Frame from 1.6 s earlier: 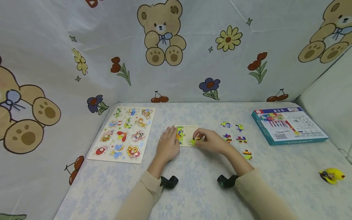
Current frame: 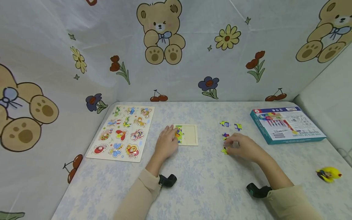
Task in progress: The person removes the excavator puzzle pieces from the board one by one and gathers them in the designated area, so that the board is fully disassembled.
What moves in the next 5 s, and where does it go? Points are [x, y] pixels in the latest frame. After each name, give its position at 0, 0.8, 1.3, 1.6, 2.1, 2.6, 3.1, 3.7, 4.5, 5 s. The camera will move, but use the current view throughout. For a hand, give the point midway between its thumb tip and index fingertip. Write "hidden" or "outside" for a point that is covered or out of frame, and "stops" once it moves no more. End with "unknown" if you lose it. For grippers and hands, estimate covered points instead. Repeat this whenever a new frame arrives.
green and blue jigsaw corner piece: [179, 141] [179, 141] [179, 141] [179, 141] [179, 141] [178, 140] [176, 142] [180, 140] [184, 141] [188, 143]
right hand: [228, 148] [191, 145] [183, 142] [183, 143] [183, 142] [184, 142] [182, 141] [183, 140] [186, 140] [192, 141]

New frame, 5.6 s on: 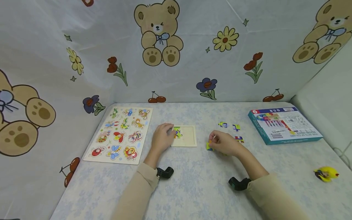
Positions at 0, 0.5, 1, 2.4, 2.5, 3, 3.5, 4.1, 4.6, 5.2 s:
green and purple jigsaw corner piece: [177, 130] [177, 130] [177, 130] [199, 122] [203, 121] [209, 122] stops
left hand: [177, 128] [177, 130] [177, 131] [177, 132] [177, 132] [177, 132] [177, 131] [180, 135] unknown
right hand: [212, 144] [206, 141] [186, 131] [203, 122] [207, 121] [213, 121] [208, 120] [189, 128] [181, 135] [181, 137]

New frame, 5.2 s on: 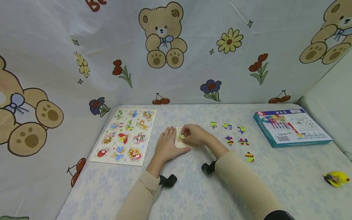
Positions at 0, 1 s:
yellow and orange jigsaw piece: [181, 138] [205, 133]
right hand: [184, 139] [208, 133]

